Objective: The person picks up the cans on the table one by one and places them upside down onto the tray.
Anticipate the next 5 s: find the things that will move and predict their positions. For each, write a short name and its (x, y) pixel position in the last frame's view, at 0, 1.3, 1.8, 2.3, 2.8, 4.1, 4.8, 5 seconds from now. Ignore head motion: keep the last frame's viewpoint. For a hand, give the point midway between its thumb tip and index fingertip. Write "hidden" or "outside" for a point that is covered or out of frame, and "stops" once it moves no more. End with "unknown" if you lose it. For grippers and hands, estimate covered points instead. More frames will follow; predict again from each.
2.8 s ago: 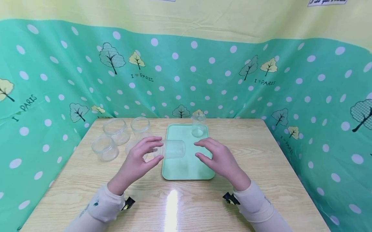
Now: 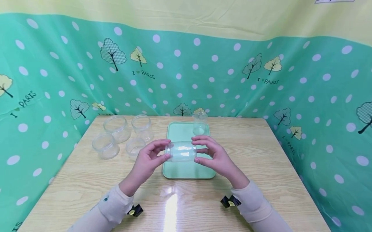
tall clear plastic jar: (181, 151) (182, 151) (182, 151) (183, 150) (187, 146) (191, 141) (194, 129) (194, 126)
left hand: (167, 150) (167, 150) (167, 151) (166, 151) (166, 151) (174, 163) (176, 168) (175, 168)
right hand: (192, 153) (192, 152) (192, 152) (193, 151) (197, 148) (201, 143) (202, 131) (200, 129)

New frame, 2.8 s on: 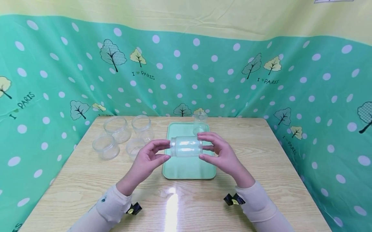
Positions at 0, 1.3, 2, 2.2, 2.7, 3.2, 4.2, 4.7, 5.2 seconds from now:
tall clear plastic jar: (187, 146) (191, 141) (194, 130) (194, 126) (191, 121) (187, 116) (181, 120) stops
left hand: (166, 151) (174, 164) (176, 168) (175, 169) (176, 170) (177, 173) (177, 177) stops
right hand: (197, 148) (201, 143) (202, 132) (200, 129) (193, 121) (188, 115) (177, 116) (175, 118) (175, 120)

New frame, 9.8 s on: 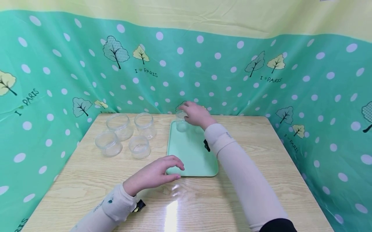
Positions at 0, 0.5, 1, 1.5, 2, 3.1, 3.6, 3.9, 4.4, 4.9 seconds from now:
left hand: (180, 176) (180, 176) (180, 176) (181, 176) (181, 176) (178, 171) (178, 171) (177, 170) stops
right hand: (179, 113) (182, 112) (185, 113) (191, 116) (189, 123) (196, 138) (199, 145) (200, 145) stops

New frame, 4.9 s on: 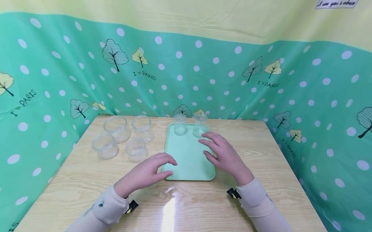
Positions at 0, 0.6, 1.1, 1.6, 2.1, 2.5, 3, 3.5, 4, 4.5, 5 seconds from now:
short clear plastic jar: (137, 150) (137, 150) (137, 150) (137, 150) (137, 150) (137, 150) (137, 150) (137, 150) (137, 150) (138, 150) (144, 150)
left hand: (172, 171) (165, 166) (152, 154) (144, 150) (141, 147) (143, 146) (143, 146) (143, 149) (140, 152) (141, 152) (144, 151)
right hand: (200, 147) (199, 149) (198, 149) (200, 148) (202, 149) (202, 150) (202, 153) (202, 157) stops

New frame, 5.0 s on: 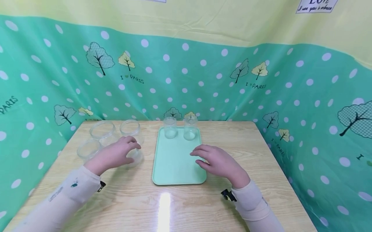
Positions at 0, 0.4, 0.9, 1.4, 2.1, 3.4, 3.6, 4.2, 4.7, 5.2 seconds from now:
short clear plastic jar: (132, 155) (138, 152) (142, 144) (149, 140) (157, 143) (166, 148) (170, 151) (174, 155) stops
left hand: (133, 156) (137, 151) (139, 144) (145, 140) (153, 145) (159, 149) (162, 151) (166, 154) stops
right hand: (191, 160) (192, 160) (192, 160) (191, 156) (192, 150) (186, 153) (184, 156) (182, 159) stops

